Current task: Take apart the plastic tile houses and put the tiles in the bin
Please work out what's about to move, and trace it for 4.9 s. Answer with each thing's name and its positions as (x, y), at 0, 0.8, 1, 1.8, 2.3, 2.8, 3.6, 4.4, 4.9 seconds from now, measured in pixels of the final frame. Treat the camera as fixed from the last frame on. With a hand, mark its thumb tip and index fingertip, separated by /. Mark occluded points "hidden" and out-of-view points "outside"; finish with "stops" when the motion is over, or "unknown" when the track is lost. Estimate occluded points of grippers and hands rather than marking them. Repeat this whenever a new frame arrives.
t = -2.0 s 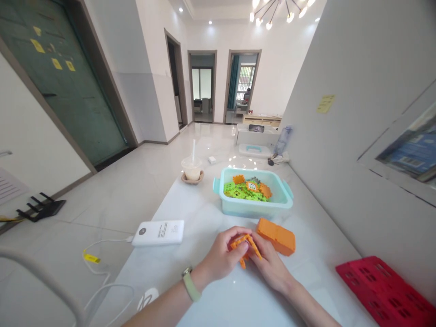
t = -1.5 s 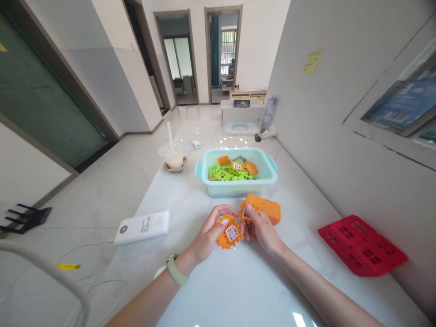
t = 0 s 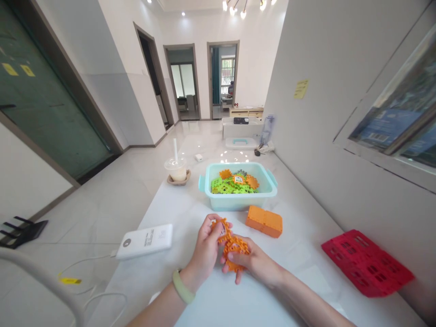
small orange tile section: (234, 248) (248, 180) stops
orange tile house: (264, 221) (264, 221) (264, 221) (235, 239) (234, 240) (232, 234) (232, 238) (230, 234) (228, 236)
left hand: (223, 222)/(220, 224) (219, 227)/(219, 217) (223, 232)/(224, 222) (236, 236)/(231, 223) (227, 227)/(227, 222) (249, 258)/(213, 213) (232, 248)/(222, 218) (233, 248)/(221, 223) (224, 248)/(218, 216)
right hand: (226, 259)/(220, 252) (235, 187)/(237, 173) (254, 186)/(253, 178) (242, 240)/(237, 222) (246, 230)/(240, 227) (242, 233)/(237, 239) (242, 231)/(232, 245) (238, 248)/(231, 242) (247, 261)/(234, 246)

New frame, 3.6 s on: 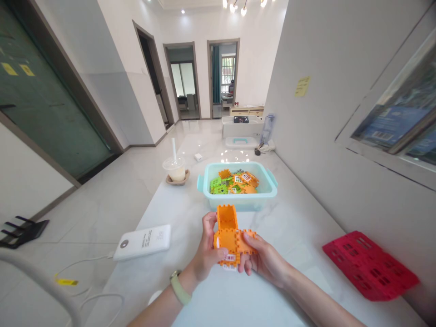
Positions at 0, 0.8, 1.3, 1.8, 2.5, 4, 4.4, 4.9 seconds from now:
orange tile house: (230, 238) (229, 233) (226, 236) (229, 236) (235, 237) (225, 223) (235, 238) (232, 234)
left hand: (230, 249)/(220, 218) (231, 249)/(219, 223) (222, 249)/(217, 216) (235, 249)/(230, 223) (237, 248)/(229, 230) (224, 229)/(214, 230) (222, 242)/(222, 240) (228, 231)/(226, 221)
right hand: (240, 231)/(231, 245) (236, 249)/(229, 242) (245, 262)/(232, 246) (233, 262)/(225, 232) (237, 241)/(230, 248) (246, 188)/(242, 171) (235, 229)/(233, 246) (243, 225)/(238, 243)

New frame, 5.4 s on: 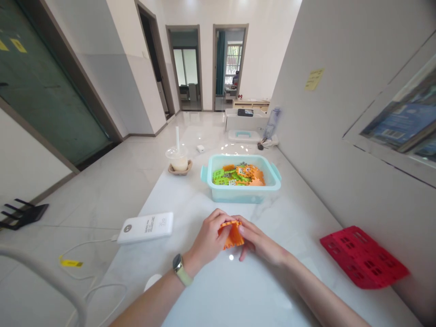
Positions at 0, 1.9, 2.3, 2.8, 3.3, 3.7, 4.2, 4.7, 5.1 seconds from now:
orange tile house: (232, 233) (246, 172) (241, 175) (241, 175) (241, 175) (241, 175) (241, 175) hidden hidden
red tile house: (362, 257) (362, 257) (362, 257) (265, 246) (241, 222) (244, 219) (244, 218) (254, 146) (254, 145)
left hand: (230, 225)/(238, 225) (220, 214)/(217, 202) (227, 224)/(226, 211) (242, 249)/(244, 223) (232, 224)/(229, 200) (231, 220)/(220, 201) (217, 211)/(231, 218) (233, 154)/(231, 138) (231, 152)/(229, 133)
right hand: (235, 228)/(226, 227) (244, 174)/(243, 158) unknown

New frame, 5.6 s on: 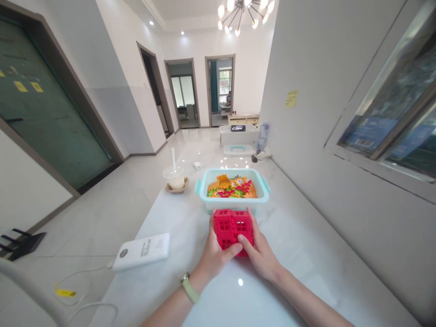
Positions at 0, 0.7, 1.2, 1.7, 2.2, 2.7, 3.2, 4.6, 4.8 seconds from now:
red tile house: (234, 231) (235, 231) (247, 235) (269, 228) stops
red tile wall section: hidden (219, 227) (219, 226) (238, 243) (255, 247) (246, 281) (244, 241) (234, 256) (233, 251)
small red tile section: hidden hidden hidden hidden (227, 249) (216, 250) (201, 223) stops
left hand: (238, 241)/(217, 210) (222, 229)/(222, 215) (218, 225)/(221, 215) (237, 249)/(238, 228) (235, 259)/(239, 249) (220, 246)/(230, 240) (231, 246)/(234, 230) (236, 242)/(241, 243) (230, 232)/(232, 235)
right hand: (240, 233)/(246, 209) (251, 225)/(239, 221) (254, 220)/(243, 221) (255, 236)/(250, 218) (257, 224)/(243, 231) (237, 249)/(231, 255) (245, 227)/(243, 237) (233, 245)/(225, 235) (236, 236)/(230, 230)

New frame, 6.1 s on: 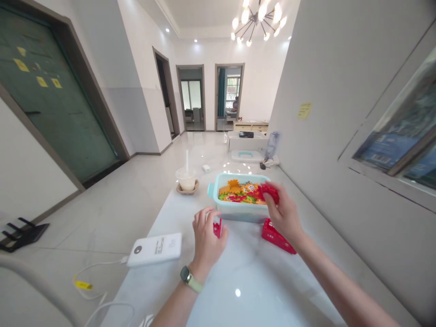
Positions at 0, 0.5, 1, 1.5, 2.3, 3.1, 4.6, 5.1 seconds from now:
red tile wall section: (268, 193) (246, 193) stops
small red tile section: (217, 227) (232, 239) (254, 246) (254, 249) (250, 252) (241, 247) (246, 249) (248, 249)
left hand: (223, 229)/(221, 217) (238, 248)/(235, 230) (253, 265)/(249, 231) (243, 264)/(254, 234) (243, 242)/(246, 247) (231, 231)/(227, 229) (236, 230)/(236, 232) (233, 234)/(240, 243)
right hand: (262, 198)/(259, 186) (251, 241)/(242, 231) (246, 244)/(242, 248) (252, 232)/(252, 250) (239, 261)/(235, 250) (243, 249)/(240, 254) (253, 230)/(245, 238) (244, 238)/(240, 239)

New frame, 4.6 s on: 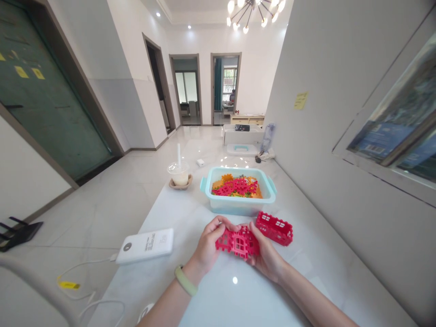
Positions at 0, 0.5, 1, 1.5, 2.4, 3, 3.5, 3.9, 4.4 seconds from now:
red tile house: (275, 228) (275, 228) (275, 228) (275, 228) (238, 234) (262, 230) (251, 233) (242, 243) (240, 239)
small red tile section: (238, 243) (239, 243) (240, 254) (240, 185) stops
small red tile section: hidden hidden hidden hidden hidden (225, 230) (220, 223) (215, 219) (215, 219)
left hand: (227, 224)/(228, 227) (224, 229)/(232, 237) (231, 231)/(236, 224) (222, 226)/(218, 214) (233, 229)/(228, 221) (222, 218)/(227, 222) (228, 232)/(225, 216) (237, 238)/(244, 230) (230, 227)/(232, 221)
right hand: (245, 224)/(237, 231) (236, 232)/(232, 233) (233, 241)/(226, 240) (248, 196)/(248, 174) (243, 236)/(243, 220) (268, 217)/(252, 218) (256, 228)/(245, 221) (242, 242)/(236, 234) (250, 233)/(240, 231)

